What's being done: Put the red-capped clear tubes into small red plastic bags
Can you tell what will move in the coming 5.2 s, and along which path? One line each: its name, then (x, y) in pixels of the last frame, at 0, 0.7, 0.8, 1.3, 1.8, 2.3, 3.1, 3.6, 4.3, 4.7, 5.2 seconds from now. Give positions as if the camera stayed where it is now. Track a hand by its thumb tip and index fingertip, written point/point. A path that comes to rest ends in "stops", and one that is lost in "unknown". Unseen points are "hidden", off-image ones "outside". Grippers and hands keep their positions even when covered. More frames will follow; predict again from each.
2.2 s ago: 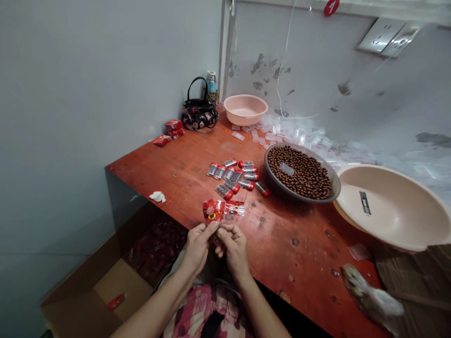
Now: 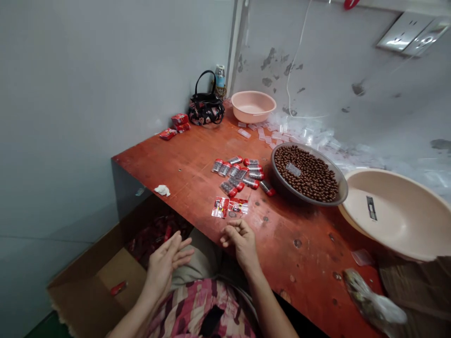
small red plastic bag: (220, 207) (223, 203) (223, 208) (208, 210) (199, 201) (218, 200) (229, 199) (228, 201) (223, 202) (215, 209) hidden
red-capped clear tube: (228, 189) (228, 189) (228, 189) (231, 195) (235, 202) (225, 216) (232, 212) (232, 214) (228, 217) (220, 219) hidden
left hand: (182, 237)/(182, 233) (220, 212)/(226, 204) (220, 214)/(222, 200) (209, 212)/(211, 217) (200, 200)/(201, 202) (219, 202)/(221, 206) (231, 209)/(232, 214) (231, 210)/(231, 215) (227, 213)/(229, 216) (221, 218)/(225, 220) (194, 224)/(198, 218)
right hand: (227, 226)/(230, 227) (230, 208)/(233, 202) (231, 206)/(233, 200) (228, 194)/(217, 191) (232, 207)/(231, 203) (225, 226)/(223, 226) (232, 221)/(231, 226) (232, 219)/(229, 223) (229, 224)/(231, 221) (227, 226)/(229, 219) (229, 223)/(230, 224)

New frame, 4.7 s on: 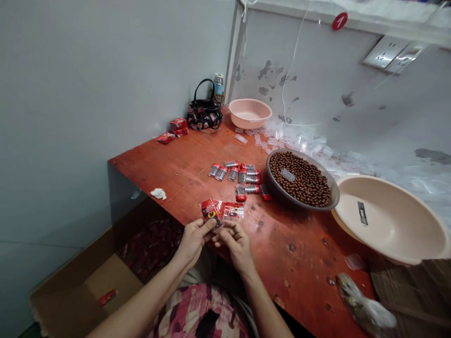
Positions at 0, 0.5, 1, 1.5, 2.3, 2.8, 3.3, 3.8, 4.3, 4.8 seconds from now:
small red plastic bag: (219, 207) (219, 207) (219, 207) (216, 215) (210, 207) (219, 205) (223, 206) (219, 209) (218, 213) (216, 215)
red-capped clear tube: (241, 194) (241, 194) (241, 194) (241, 194) (225, 220) (228, 225) (228, 222) (226, 225) (226, 234) (224, 237)
left hand: (217, 222)/(220, 224) (189, 228)/(193, 222) (217, 214)/(221, 207) (217, 217)/(219, 220) (209, 205)/(210, 207) (221, 212)/(223, 211) (225, 216)/(228, 222) (226, 220)/(228, 223) (224, 223)/(227, 231) (223, 228)/(228, 234)
right hand: (222, 230)/(224, 224) (224, 227)/(225, 229) (229, 218)/(229, 214) (227, 207)/(225, 204) (228, 229)/(225, 225) (227, 228)/(226, 231) (229, 226)/(227, 230) (226, 228)/(225, 232) (230, 225)/(228, 232) (226, 227)/(224, 238)

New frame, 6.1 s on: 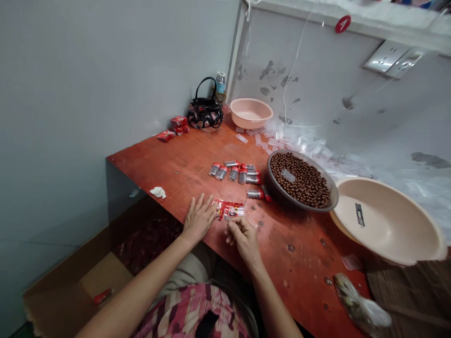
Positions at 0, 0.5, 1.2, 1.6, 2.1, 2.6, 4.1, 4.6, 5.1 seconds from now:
small red plastic bag: (217, 208) (219, 211) (207, 212) (203, 207) (212, 208) (216, 205) (216, 207) stops
red-capped clear tube: (256, 194) (256, 194) (250, 186) (235, 197) (223, 223) (223, 224) (220, 226) (219, 229) (217, 232)
left hand: (218, 213)/(221, 203) (218, 215)/(218, 200) (210, 211)/(210, 214) (202, 206)/(203, 205) (211, 206)/(212, 208) (221, 212)/(224, 214) (222, 216)/(226, 217) (220, 217)/(224, 220) (220, 219)/(223, 224)
right hand: (232, 222)/(231, 226) (229, 207)/(231, 201) (247, 186)/(252, 189) (236, 203)/(237, 201) (224, 228)/(225, 224) (228, 228)/(228, 222) (225, 228)/(225, 225) stops

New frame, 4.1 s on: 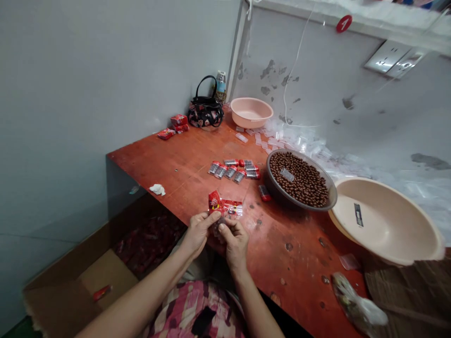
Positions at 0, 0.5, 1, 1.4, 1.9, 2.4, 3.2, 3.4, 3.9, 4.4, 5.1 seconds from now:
small red plastic bag: (215, 205) (214, 206) (213, 208) (211, 210) (174, 221) hidden hidden hidden hidden hidden hidden
red-capped clear tube: (218, 223) (217, 227) (215, 229) (213, 225) (180, 222) hidden hidden hidden hidden hidden hidden
red-capped clear tube: (264, 192) (264, 192) (264, 192) (264, 192) (264, 192) (264, 192) (261, 198) (261, 199) (259, 203) (239, 223) (228, 222)
left hand: (220, 213)/(224, 215) (218, 214)/(222, 218) (219, 217)/(221, 221) (215, 216)/(219, 221) (183, 229)/(194, 227) (215, 209)/(218, 202) (217, 212)/(216, 217) (212, 209)/(212, 213) (210, 207)/(211, 206) (210, 204)/(210, 205) (223, 209)/(225, 212)
right hand: (223, 226)/(223, 223) (224, 226)/(223, 225) (223, 228)/(221, 226) (221, 232)/(220, 224) (217, 224)/(219, 223) (228, 221)/(225, 222) (257, 195)/(250, 188) (263, 199)/(257, 192) (268, 205)/(260, 200) (234, 229)/(238, 219) (225, 226)/(232, 219)

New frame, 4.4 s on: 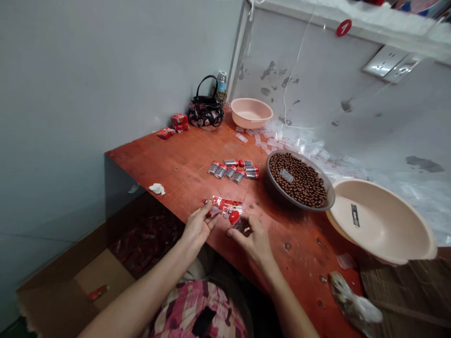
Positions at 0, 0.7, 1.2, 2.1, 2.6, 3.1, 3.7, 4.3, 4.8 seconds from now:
red-capped clear tube: (239, 223) (228, 222) (227, 218) (218, 229) (222, 223) (224, 221) (222, 225) stops
left hand: (210, 204)/(210, 205) (223, 209)/(225, 211) (225, 212)/(228, 215) (220, 215)/(223, 219) (220, 211)/(223, 214) (221, 214)/(220, 215) (221, 216)/(222, 220) (220, 219)/(225, 225) unknown
right hand: (233, 229)/(237, 219) (225, 226)/(231, 219) (225, 225)/(230, 212) (239, 211)/(237, 206) (224, 231)/(223, 229) (226, 230)/(225, 230) (225, 232)/(224, 231) (225, 236)/(225, 241) (224, 231)/(226, 234)

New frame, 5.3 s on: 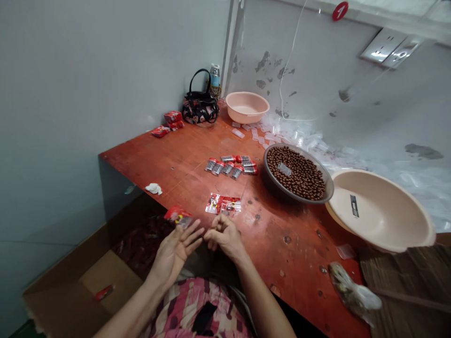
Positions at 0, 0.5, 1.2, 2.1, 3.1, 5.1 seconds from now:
small red plastic bag: (213, 203) (213, 203) (216, 201) (201, 194) (222, 195) hidden
red-capped clear tube: (235, 173) (235, 173) (235, 173) (215, 206) (229, 214) hidden
left hand: (187, 228)/(197, 225) (215, 207)/(217, 199) (214, 205)/(216, 208) (201, 195)/(201, 196) (226, 211)/(227, 209) unknown
right hand: (208, 231)/(217, 226) (222, 220)/(225, 227) (220, 197)/(222, 193) (220, 215)/(222, 214) (226, 227)/(229, 225) unknown

